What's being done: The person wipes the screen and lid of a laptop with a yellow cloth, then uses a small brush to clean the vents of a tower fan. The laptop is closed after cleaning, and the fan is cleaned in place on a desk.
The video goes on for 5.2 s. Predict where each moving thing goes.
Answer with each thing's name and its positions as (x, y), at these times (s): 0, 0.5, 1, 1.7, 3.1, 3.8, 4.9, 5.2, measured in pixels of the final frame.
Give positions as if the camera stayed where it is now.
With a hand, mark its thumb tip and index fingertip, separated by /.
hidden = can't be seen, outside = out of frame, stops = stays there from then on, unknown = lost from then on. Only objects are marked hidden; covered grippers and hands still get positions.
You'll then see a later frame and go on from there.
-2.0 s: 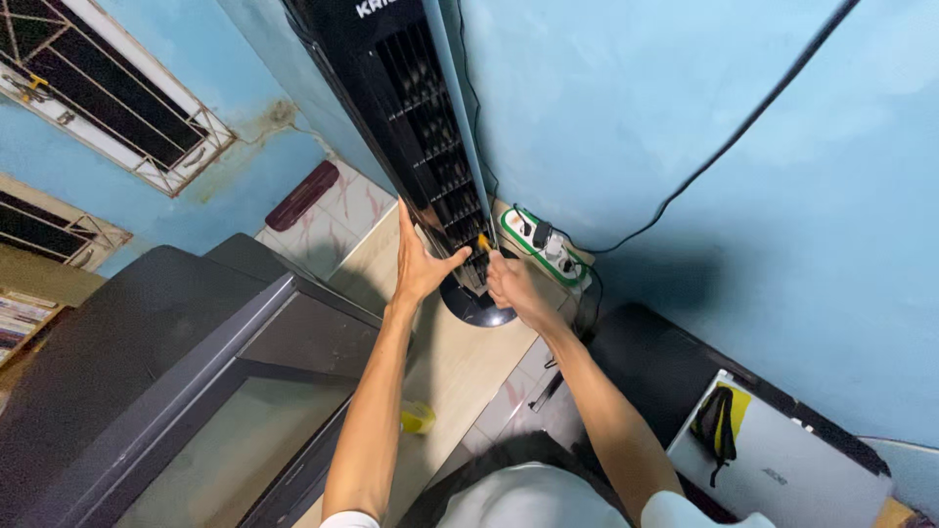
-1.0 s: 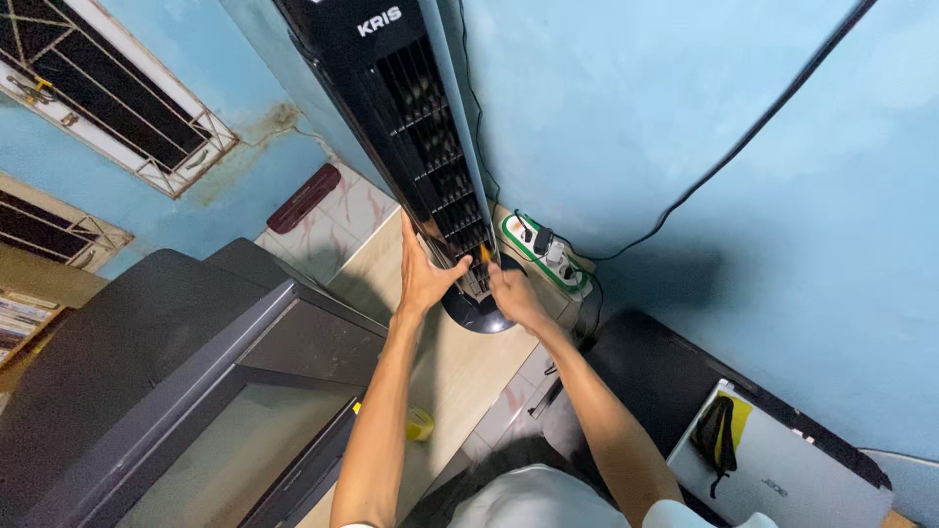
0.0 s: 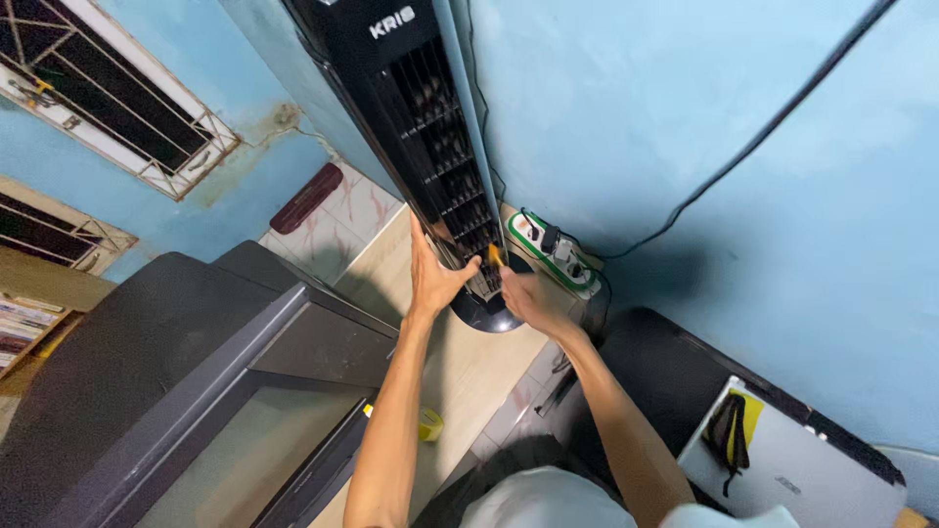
small brush with orange bristles: (499, 263) (498, 259) (504, 261) (498, 257) (495, 251) (489, 242) (495, 239) (492, 233)
right hand: (506, 272)/(523, 305) (502, 272)/(518, 302) (508, 274)/(522, 304) (501, 264)/(513, 290) (500, 254)/(506, 282) (497, 252)/(511, 282) (503, 249)/(518, 282) (499, 244)/(519, 276)

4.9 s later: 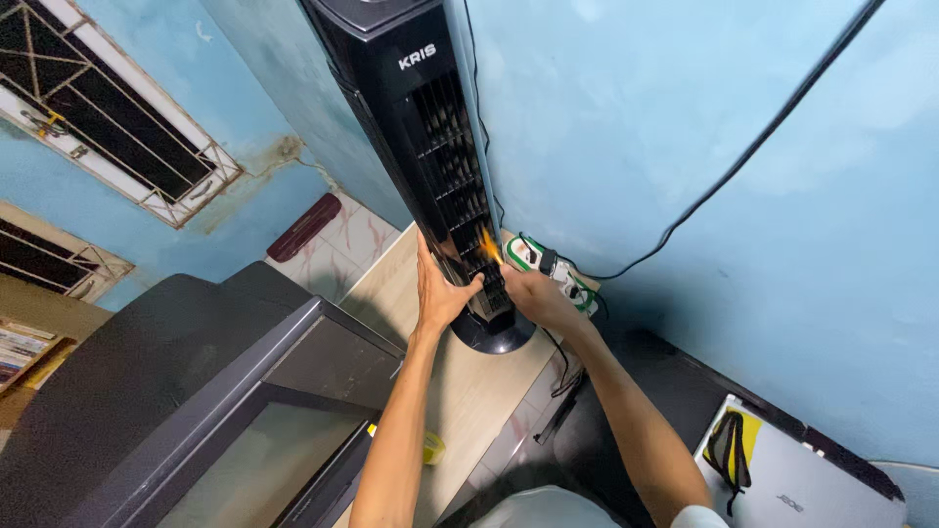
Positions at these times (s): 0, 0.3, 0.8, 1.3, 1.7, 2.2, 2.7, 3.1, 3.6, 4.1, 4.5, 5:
small brush with orange bristles: (496, 255) (493, 250) (493, 229) (491, 231) (491, 233) (486, 223) (482, 211) (483, 198) (482, 198) (481, 202) (477, 225) (480, 225)
left hand: (481, 277)/(415, 227) (481, 277)/(413, 226) (476, 240)/(391, 174) (473, 238)/(387, 174) (472, 240)/(387, 175) (474, 241)/(389, 178) (462, 209)/(360, 138) (461, 208)/(361, 141) (461, 210)/(363, 145) stops
right hand: (504, 265)/(519, 296) (500, 259)/(519, 290) (503, 243)/(517, 275) (500, 242)/(524, 278) (499, 239)/(521, 277) (489, 229)/(505, 259) (485, 226)/(501, 256) (489, 220)/(501, 247) (487, 213)/(501, 245) (484, 216)/(499, 245) (479, 221)/(495, 247) (481, 230)/(494, 244)

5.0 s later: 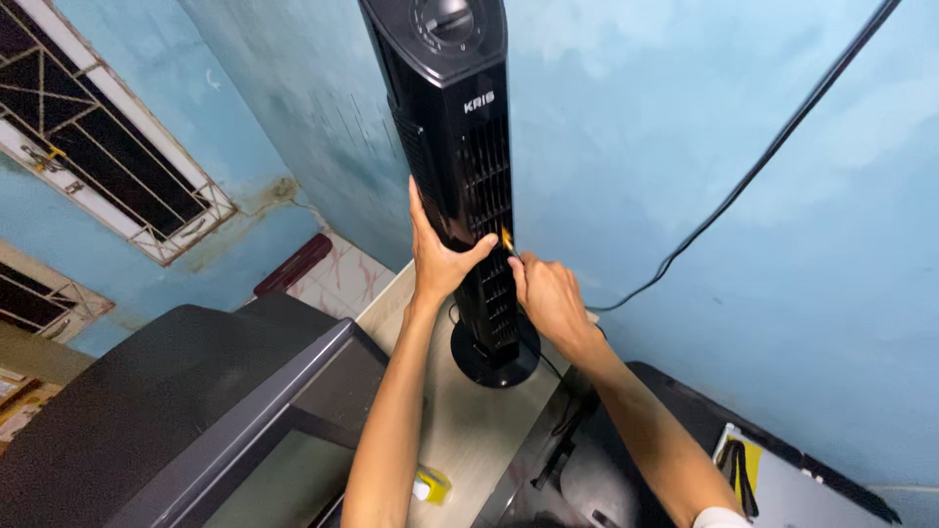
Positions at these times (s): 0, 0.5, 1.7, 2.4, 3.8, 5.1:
small brush with orange bristles: (511, 248) (510, 239) (524, 211) (516, 209) (517, 194) (514, 197)
left hand: (493, 236)/(407, 176) (493, 238)/(408, 179) (496, 238)/(409, 180) (495, 237)/(408, 180) (484, 194)/(386, 124) (484, 195)/(384, 127)
right hand: (512, 252)/(522, 265) (513, 250)/(523, 266) (535, 208)/(522, 198) (521, 206)/(513, 199) (522, 190)/(513, 191) (515, 191)/(507, 191)

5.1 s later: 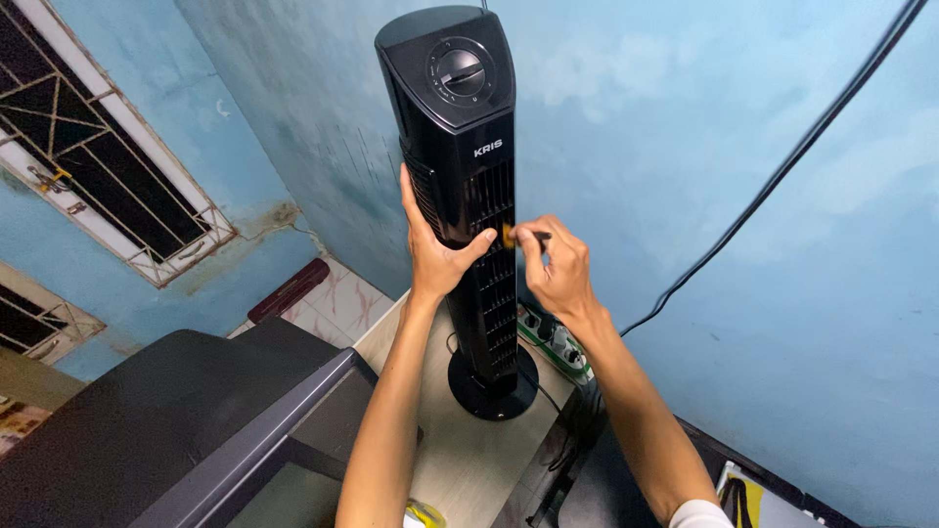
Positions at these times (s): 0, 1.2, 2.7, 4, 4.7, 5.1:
small brush with orange bristles: (522, 235) (512, 198) (528, 193) (525, 202) (515, 205) (517, 189)
right hand: (524, 229)/(516, 229) (519, 204)/(510, 199) (533, 187)/(520, 186) (527, 194)/(517, 194) (520, 195)/(509, 196) (523, 192)/(513, 185)

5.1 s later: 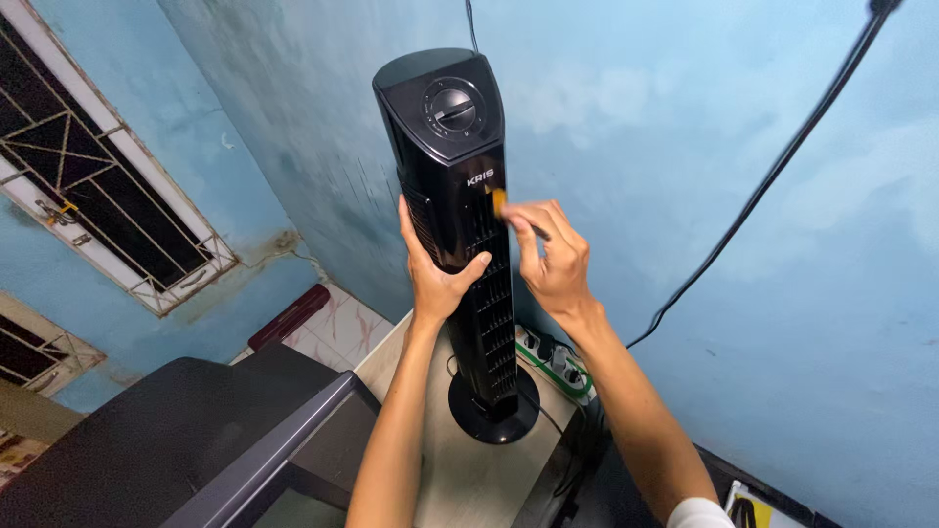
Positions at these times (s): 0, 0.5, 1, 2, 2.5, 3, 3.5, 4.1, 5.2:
small brush with orange bristles: (512, 214) (520, 240) (502, 225) (510, 233) (499, 222) (499, 204) (498, 235) (498, 229) (503, 200)
right hand: (518, 217)/(508, 210) (537, 232)/(523, 234) (513, 236)/(507, 228) (510, 225)/(504, 221) (505, 228)/(498, 223) (507, 212)/(502, 210) (503, 231)/(496, 228) (504, 226)/(496, 222) (506, 207)/(499, 201)

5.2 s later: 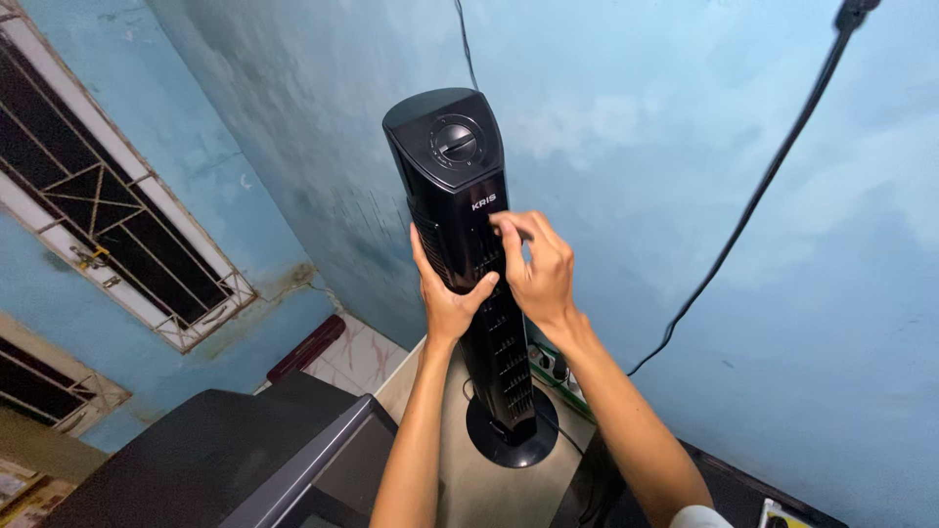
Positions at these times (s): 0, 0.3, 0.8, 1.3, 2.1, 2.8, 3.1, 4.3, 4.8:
small brush with orange bristles: (506, 227) (508, 229) (503, 256) (513, 281) (514, 294) (510, 276) (511, 285) stops
left hand: (495, 277)/(412, 225) (497, 276)/(414, 225) (494, 273)/(410, 223) (492, 277)/(409, 227) (498, 307)/(427, 251) stops
right hand: (509, 234)/(502, 229) (515, 237)/(508, 231) (511, 256)/(501, 244) (518, 302)/(518, 281) (522, 292)/(527, 297) (514, 292)/(525, 300) stops

